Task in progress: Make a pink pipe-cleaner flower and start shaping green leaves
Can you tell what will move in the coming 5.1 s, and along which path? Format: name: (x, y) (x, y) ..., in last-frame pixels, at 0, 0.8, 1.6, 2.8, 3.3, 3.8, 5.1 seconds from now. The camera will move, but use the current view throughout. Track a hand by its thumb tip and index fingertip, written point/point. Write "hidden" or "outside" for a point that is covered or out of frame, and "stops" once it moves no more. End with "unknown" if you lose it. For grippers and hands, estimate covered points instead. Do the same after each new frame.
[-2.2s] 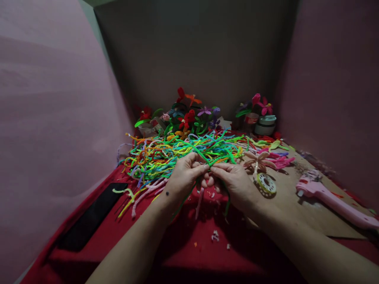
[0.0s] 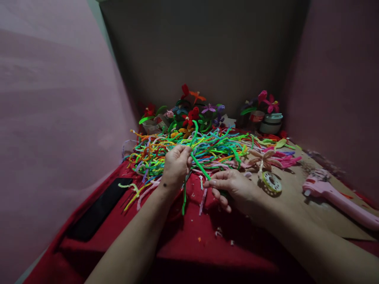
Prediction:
pair of green pipe cleaners: (193, 158) (189, 157) (208, 167) (211, 169) (212, 172) (211, 177) (221, 167)
left hand: (194, 148)/(192, 152) (189, 146)/(183, 153) (208, 158)/(206, 168) (215, 167)/(209, 168) (204, 156)/(202, 158) (189, 143)/(188, 148) (190, 161)/(190, 164)
right hand: (207, 183)/(206, 186) (211, 181)/(202, 193) (219, 194)/(210, 197) (211, 171)/(217, 178) (211, 173)/(219, 180) (210, 176)/(218, 182) (221, 167)/(228, 172)

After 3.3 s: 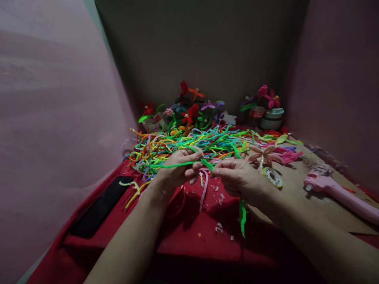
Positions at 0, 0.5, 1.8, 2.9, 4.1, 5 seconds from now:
pair of green pipe cleaners: (211, 168) (210, 173) (220, 163) (221, 165) (218, 170) (217, 161)
left hand: (203, 152)/(201, 155) (187, 140)/(187, 145) (189, 158)/(190, 161) (181, 141)/(185, 149) (178, 146)/(176, 145) (219, 159)/(221, 165)
right hand: (210, 169)/(218, 176) (209, 172)/(217, 178) (220, 163)/(227, 168) (222, 165)/(229, 172) (218, 169)/(226, 175) (217, 163)/(222, 171)

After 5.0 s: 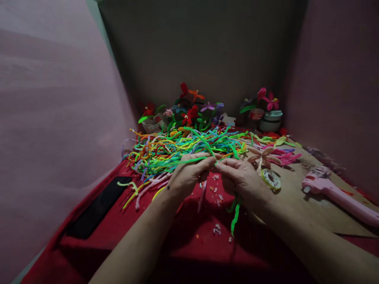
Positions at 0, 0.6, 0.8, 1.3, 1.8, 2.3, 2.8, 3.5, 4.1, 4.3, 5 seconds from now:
pair of green pipe cleaners: (216, 162) (207, 181) (206, 181) (219, 162) (216, 167) (214, 165) (213, 167) (212, 174) (213, 170) stops
left hand: (218, 160)/(220, 166) (187, 143)/(188, 151) (184, 141)/(186, 148) (195, 146)/(193, 146) (217, 164)/(216, 165) (214, 161)/(211, 162) (214, 169)/(214, 172) (211, 178)/(212, 176) (217, 176)/(213, 175) (215, 174)/(213, 174) (211, 172)/(211, 171)
right hand: (216, 164)/(221, 172) (207, 183)/(213, 190) (206, 183)/(214, 192) (219, 163)/(225, 169) (217, 172)/(225, 173) (216, 168)/(213, 174) (213, 172)/(213, 176) (212, 176)/(215, 180) (216, 173)/(215, 174) (215, 175)/(215, 177) (213, 171)/(215, 172)

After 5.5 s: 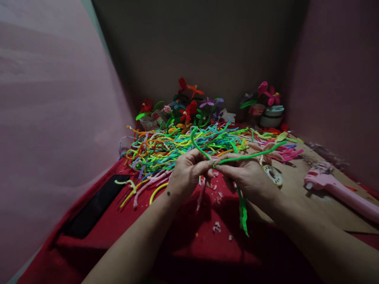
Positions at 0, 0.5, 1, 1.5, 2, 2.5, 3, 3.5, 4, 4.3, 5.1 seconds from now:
pair of green pipe cleaners: (214, 163) (220, 165) (213, 164) (213, 164) (209, 169) (216, 158) (201, 167) (194, 164) (192, 164) (205, 166) (192, 162)
left hand: (216, 161)/(213, 162) (223, 167)/(222, 164) (209, 150)/(206, 152) (213, 156)/(214, 158) (174, 132)/(173, 133) (221, 157)/(213, 168) (189, 144)/(185, 146) (186, 144)/(181, 147) (191, 146)/(189, 151) (210, 156)/(200, 159) (196, 148)/(185, 152)
right hand: (216, 165)/(213, 168) (218, 171)/(218, 178) (212, 166)/(214, 173) (213, 166)/(217, 174) (209, 174)/(217, 177) (215, 157)/(217, 166) (206, 180)/(207, 190) (206, 180)/(203, 188) (200, 191)/(198, 198) (202, 170)/(201, 177) (203, 196)/(185, 188)

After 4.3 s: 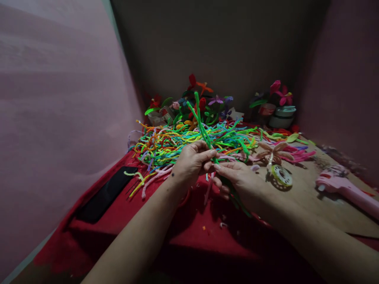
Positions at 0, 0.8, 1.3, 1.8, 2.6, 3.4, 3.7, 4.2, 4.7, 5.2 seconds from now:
pair of green pipe cleaners: (216, 161) (203, 156) (207, 152) (209, 153) (215, 152) (222, 153) (222, 154) (223, 153) (223, 160) (218, 163)
left hand: (221, 151)/(211, 154) (207, 142)/(196, 147) (214, 146)/(205, 148) (214, 145)/(205, 154) (218, 147)/(216, 154) (219, 151)/(224, 146) (224, 150)/(222, 145) (220, 150)/(220, 148) (222, 161)/(227, 164) (220, 163)/(210, 169)
right hand: (213, 165)/(210, 172) (215, 188)/(195, 180) (228, 186)/(202, 183) (205, 189)/(203, 187) (215, 155)/(219, 162) (224, 155)/(222, 160) (223, 157)/(224, 163) (225, 155)/(225, 161) (226, 163)/(228, 169) (226, 172)/(224, 184)

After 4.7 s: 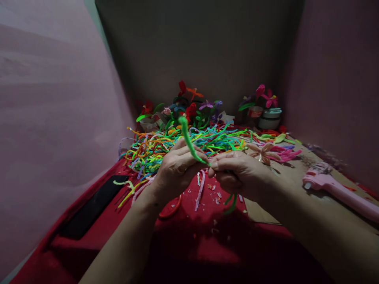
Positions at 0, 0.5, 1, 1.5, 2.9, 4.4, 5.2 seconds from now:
pair of green pipe cleaners: (208, 164) (204, 168) (209, 160) (207, 160) (186, 154) (201, 169) (206, 167)
left hand: (208, 165)/(213, 168) (205, 168)/(195, 174) (209, 164)/(210, 157) (209, 163)/(203, 168) (181, 148)/(177, 155) (200, 167)/(196, 174) (205, 161)/(205, 166)
right hand: (212, 167)/(213, 173) (212, 176)/(212, 188) (212, 160)/(214, 173) (211, 171)/(210, 181) (206, 182)/(215, 193) (205, 167)/(203, 171) (205, 169)/(206, 176)

